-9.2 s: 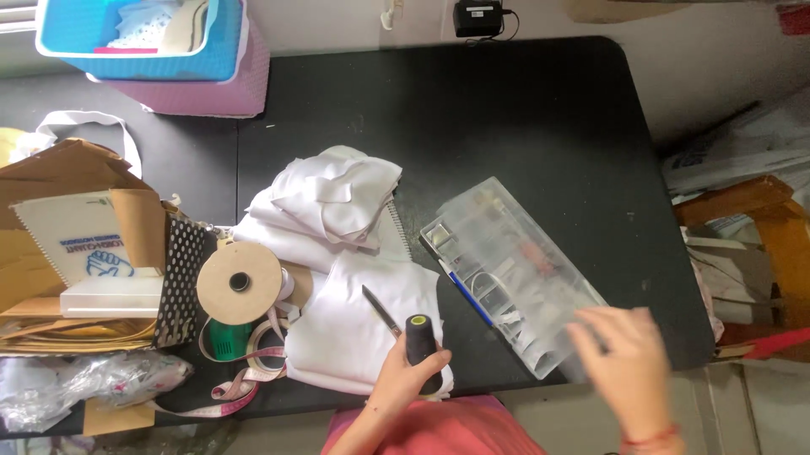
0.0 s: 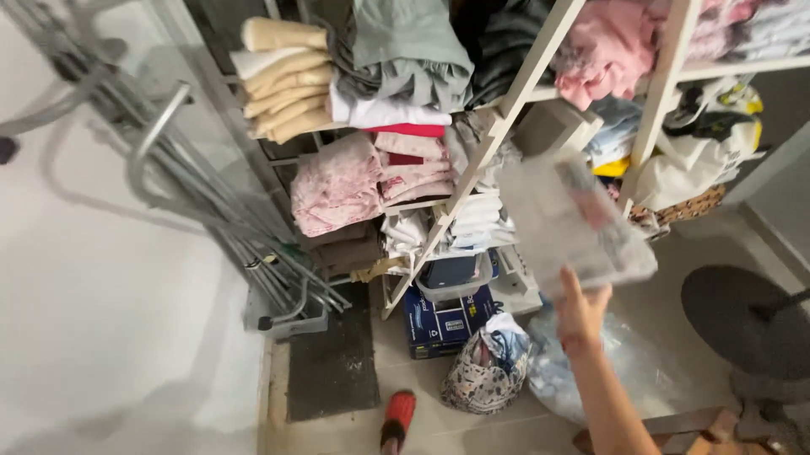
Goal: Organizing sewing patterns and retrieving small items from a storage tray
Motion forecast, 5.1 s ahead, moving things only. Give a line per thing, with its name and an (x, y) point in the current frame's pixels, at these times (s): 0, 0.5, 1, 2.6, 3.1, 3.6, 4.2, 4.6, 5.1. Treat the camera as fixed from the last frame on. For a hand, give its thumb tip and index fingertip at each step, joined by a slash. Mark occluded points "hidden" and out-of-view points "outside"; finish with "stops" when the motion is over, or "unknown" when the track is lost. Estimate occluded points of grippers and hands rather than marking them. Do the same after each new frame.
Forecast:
clear plastic compartment organizer: (576, 225) (515, 168) (489, 158) hidden hidden hidden hidden hidden hidden
right hand: (561, 264)/(593, 270) (511, 179)/(513, 179) (469, 301)/(468, 303) unknown

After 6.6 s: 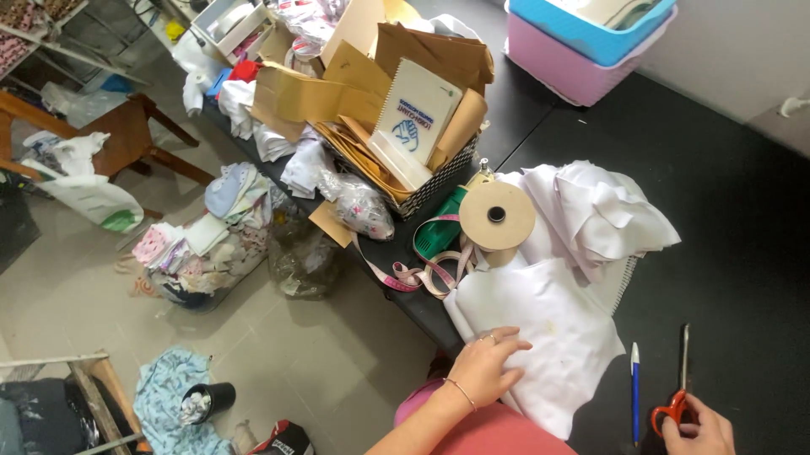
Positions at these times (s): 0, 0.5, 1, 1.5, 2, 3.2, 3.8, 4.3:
red-handled scissors: (681, 392) (678, 393) (680, 387) hidden hidden (661, 384) stops
polka-dot box of sewing patterns: (399, 133) (399, 133) (399, 133) (400, 144) (411, 141) (422, 161) outside outside
left hand: (516, 372)/(528, 349) (512, 381)/(529, 361) (464, 328)/(481, 325) (314, 148)/(308, 145) (314, 123)/(316, 125) (268, 159)/(259, 124) (515, 454)/(528, 359) outside
right hand: (671, 419)/(690, 395) (667, 420)/(687, 397) (653, 401)/(679, 380) (403, 216)/(428, 193) (392, 183)/(405, 184) (415, 257)/(441, 231) outside outside

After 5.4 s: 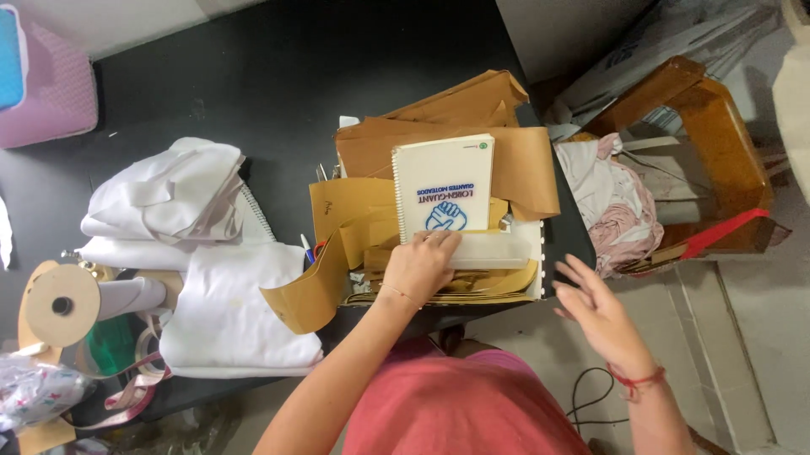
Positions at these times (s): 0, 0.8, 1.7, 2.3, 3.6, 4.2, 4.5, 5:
small translucent plastic case: (485, 250) (311, 194) (303, 188) stops
left hand: (444, 268)/(454, 241) (281, 200)/(276, 202) (401, 309)/(383, 260) (383, 282)/(393, 277) (377, 302)/(390, 302) (377, 305)/(390, 302) (378, 301)/(389, 300) (392, 289)/(389, 262)
right hand: (562, 291)/(568, 256) (481, 249)/(467, 247) (458, 259)/(450, 231) (460, 259)/(461, 258) (473, 289)/(468, 262) (474, 289)/(469, 262) (473, 283)/(470, 261) (482, 291)/(468, 291)

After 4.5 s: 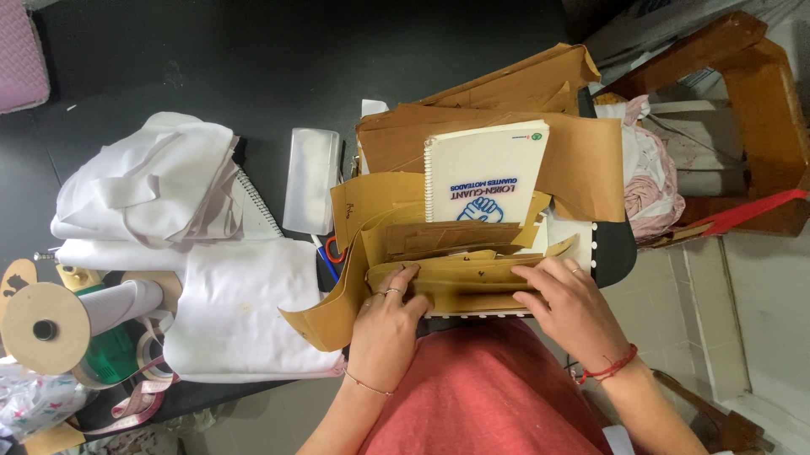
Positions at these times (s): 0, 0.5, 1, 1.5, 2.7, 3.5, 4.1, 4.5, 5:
left hand: (409, 314)/(421, 315) (426, 304)/(423, 274) (440, 300)/(428, 304) (425, 301)/(412, 304) (465, 320)/(429, 306) (437, 333)/(428, 303) (451, 338)/(428, 310) (446, 337)/(429, 311) (434, 337)/(427, 302)
right hand: (517, 296)/(514, 271) (528, 305)/(511, 306) (516, 295)/(508, 286) (505, 292)/(497, 257) (507, 296)/(488, 266) (489, 285)/(493, 269) (507, 279)/(500, 273) (511, 285)/(511, 283) (535, 277)/(526, 287)

